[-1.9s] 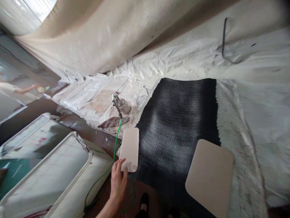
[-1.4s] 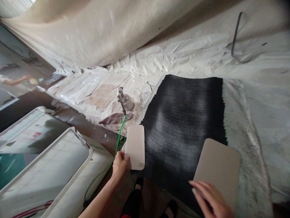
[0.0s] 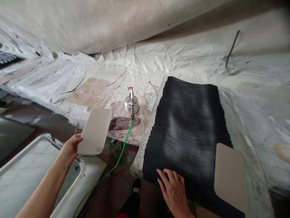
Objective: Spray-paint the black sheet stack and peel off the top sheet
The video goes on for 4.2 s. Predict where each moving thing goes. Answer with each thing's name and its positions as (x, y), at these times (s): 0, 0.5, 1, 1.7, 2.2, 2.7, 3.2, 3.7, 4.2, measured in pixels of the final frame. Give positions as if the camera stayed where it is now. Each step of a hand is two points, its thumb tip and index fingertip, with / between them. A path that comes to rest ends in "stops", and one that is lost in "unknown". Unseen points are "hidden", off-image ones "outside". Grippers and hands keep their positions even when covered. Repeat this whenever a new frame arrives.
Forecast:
beige rounded board with corner mark: (117, 138) (103, 130) (111, 122) stops
black textured sheet with gray paint: (188, 133) (188, 133) (188, 133) (185, 132) stops
right hand: (162, 179)/(157, 170) (156, 171)/(153, 161) (170, 188)/(168, 178) (177, 189)/(173, 179) (188, 201)/(186, 190) (195, 203)/(192, 193) (193, 203)/(191, 189) (182, 200)/(188, 187) (187, 201)/(188, 188)

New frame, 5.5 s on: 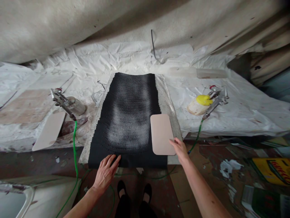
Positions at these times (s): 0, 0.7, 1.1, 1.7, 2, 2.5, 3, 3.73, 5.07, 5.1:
plain beige rounded board: (163, 134) (174, 126) stops
left hand: (115, 164)/(120, 156) (115, 164)/(120, 156) (115, 164)/(120, 156) (116, 165)/(120, 156) (115, 165)/(120, 156) (117, 165)/(122, 157) (120, 167)/(125, 159) (138, 165)/(141, 160) (134, 166)/(138, 163) (135, 166)/(138, 162)
right hand: (169, 140)/(171, 142) (160, 147)/(159, 142) (158, 148)/(159, 147) (158, 144)/(159, 142) (158, 145)/(159, 140) (150, 153)/(147, 150) (150, 162)/(148, 155) (161, 145)/(164, 140) unknown

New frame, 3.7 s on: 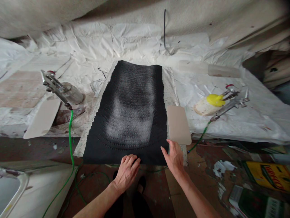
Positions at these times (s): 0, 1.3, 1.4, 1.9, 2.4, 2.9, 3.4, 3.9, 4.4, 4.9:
plain beige rounded board: (179, 125) (179, 125) (179, 125) (179, 125) (179, 125) (179, 125) (189, 125) (168, 133) (165, 134) (165, 133)
left hand: (138, 164)/(141, 159) (133, 165)/(138, 162) (134, 165)/(138, 161) (121, 159)/(124, 152) (121, 160)/(124, 153) (119, 161)/(125, 155) (148, 164)/(153, 157) (152, 166)/(156, 159) (151, 166)/(155, 159) (152, 168)/(155, 160)

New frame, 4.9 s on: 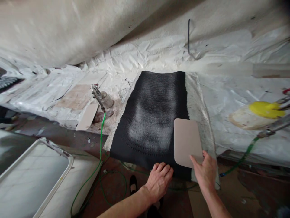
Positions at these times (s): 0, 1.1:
plain beige rounded board: (188, 143) (175, 143)
left hand: (172, 178)/(175, 170) (116, 148)/(121, 143)
right hand: (192, 154)/(202, 150) (144, 167)/(141, 160)

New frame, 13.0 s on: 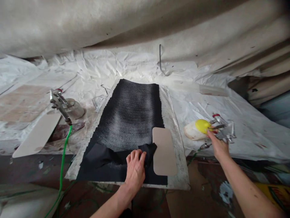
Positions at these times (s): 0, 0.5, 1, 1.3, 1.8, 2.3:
spray gun with yellow-lidded cup: hidden (209, 129) (209, 122) (210, 123) stops
black textured sheet with gray paint: (130, 124) (132, 126) (134, 126) (136, 123) stops
left hand: (139, 166)/(146, 153) (140, 160)/(151, 153) (137, 163)/(148, 150) (141, 161)/(149, 150) (152, 153)/(152, 147) (147, 146)/(148, 141)

